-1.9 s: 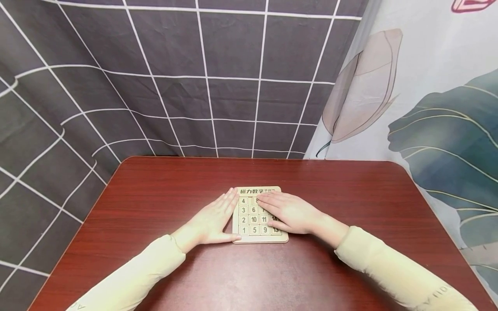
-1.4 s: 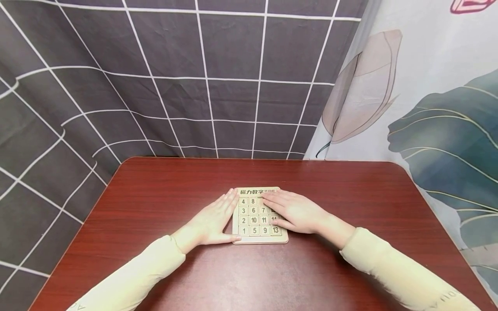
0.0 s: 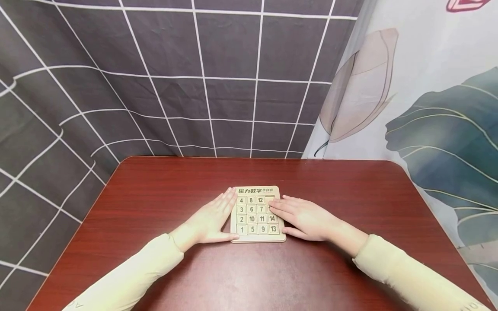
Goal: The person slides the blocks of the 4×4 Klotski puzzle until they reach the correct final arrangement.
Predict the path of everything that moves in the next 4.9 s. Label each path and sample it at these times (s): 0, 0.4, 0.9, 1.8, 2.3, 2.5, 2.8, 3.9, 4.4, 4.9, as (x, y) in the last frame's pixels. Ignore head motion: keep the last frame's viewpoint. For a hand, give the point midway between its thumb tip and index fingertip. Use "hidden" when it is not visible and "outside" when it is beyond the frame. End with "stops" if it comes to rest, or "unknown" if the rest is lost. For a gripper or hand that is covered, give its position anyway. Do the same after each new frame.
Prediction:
number 9 tile: (263, 229) (263, 229) (263, 229) (263, 229) (263, 229) (263, 229) (263, 229) (273, 228) hidden hidden
number 13 tile: (274, 229) (274, 229) (274, 229) (274, 229) (274, 228) (273, 220) (272, 218) (272, 218) hidden hidden
number 14 tile: (272, 219) (272, 219) (272, 219) (272, 209) stops
right hand: (278, 219) (278, 213) (279, 222) (280, 225) (283, 241) (282, 234) (279, 231) (283, 241) (268, 242) (268, 242)

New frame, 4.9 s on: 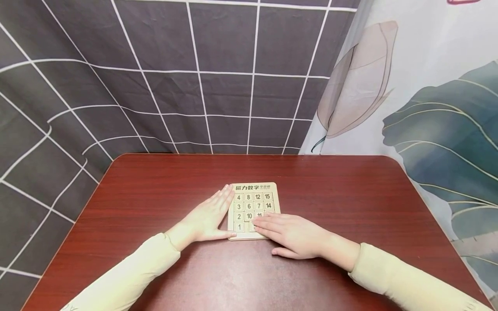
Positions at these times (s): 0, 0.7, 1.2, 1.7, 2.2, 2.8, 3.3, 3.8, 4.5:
number 1 tile: (240, 227) (240, 227) (241, 227) (250, 226) stops
number 2 tile: (239, 217) (239, 217) (239, 217) (239, 217) (239, 217) (240, 227) stops
right hand: (266, 240) (257, 240) (256, 239) (261, 238) (250, 230) (252, 236) (249, 220) (250, 229) (249, 210)

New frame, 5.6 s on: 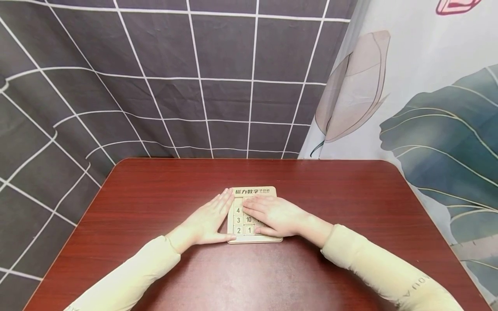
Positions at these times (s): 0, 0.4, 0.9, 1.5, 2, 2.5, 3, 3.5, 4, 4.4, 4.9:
number 15 tile: hidden hidden hidden hidden hidden hidden (267, 200) (265, 200) (257, 200) stops
right hand: (252, 220) (256, 212) (249, 213) (259, 212) (263, 212) (257, 213) (275, 211) (274, 212) (268, 213) (276, 222) (273, 213)

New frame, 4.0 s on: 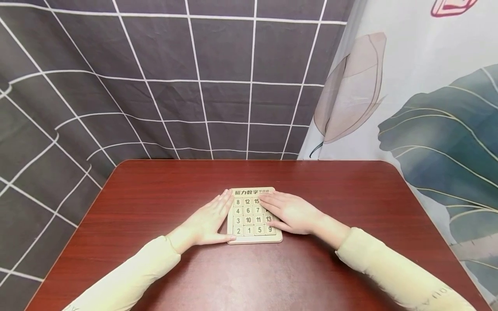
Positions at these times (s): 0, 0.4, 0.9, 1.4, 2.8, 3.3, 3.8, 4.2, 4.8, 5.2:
number 5 tile: (260, 231) (260, 231) (260, 231) (260, 231) (260, 231) (260, 231) (260, 231) (260, 230) (270, 229) hidden
number 9 tile: (270, 230) (270, 230) (270, 230) (270, 230) (270, 229) (269, 222) stops
right hand: (267, 214) (275, 222) (273, 213) (273, 218) (280, 238) (280, 236) (275, 234) (270, 242) (281, 242) (264, 243)

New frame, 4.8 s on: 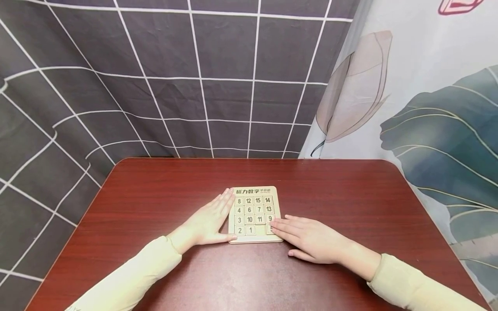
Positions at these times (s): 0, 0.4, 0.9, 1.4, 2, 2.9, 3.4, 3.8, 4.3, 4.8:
number 1 tile: (251, 230) (251, 230) (251, 230) (261, 229) hidden hidden hidden hidden hidden hidden
number 2 tile: (240, 231) (240, 231) (240, 231) (240, 231) (240, 231) (250, 230) stops
number 3 tile: (240, 220) (240, 220) (240, 220) (240, 220) (240, 220) (239, 221) (240, 231) stops
number 4 tile: (239, 211) (239, 211) (239, 211) (239, 211) (239, 211) (239, 211) (239, 211) (239, 211) (239, 211) (239, 221)
right hand: (283, 241) (266, 243) (262, 244) (269, 243) (251, 245) (252, 236) (250, 244) (250, 238) (249, 227) (249, 230)

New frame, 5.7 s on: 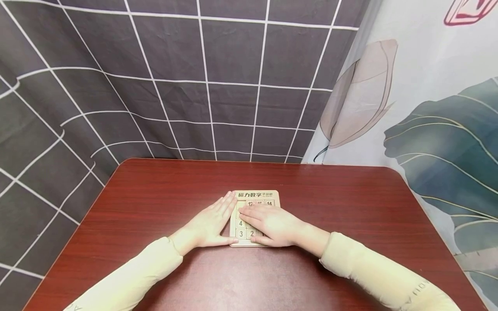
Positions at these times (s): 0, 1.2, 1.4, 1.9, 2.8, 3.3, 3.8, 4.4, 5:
right hand: (247, 227) (250, 218) (251, 217) (267, 216) (258, 217) (277, 216) (270, 216) (272, 219) (279, 223)

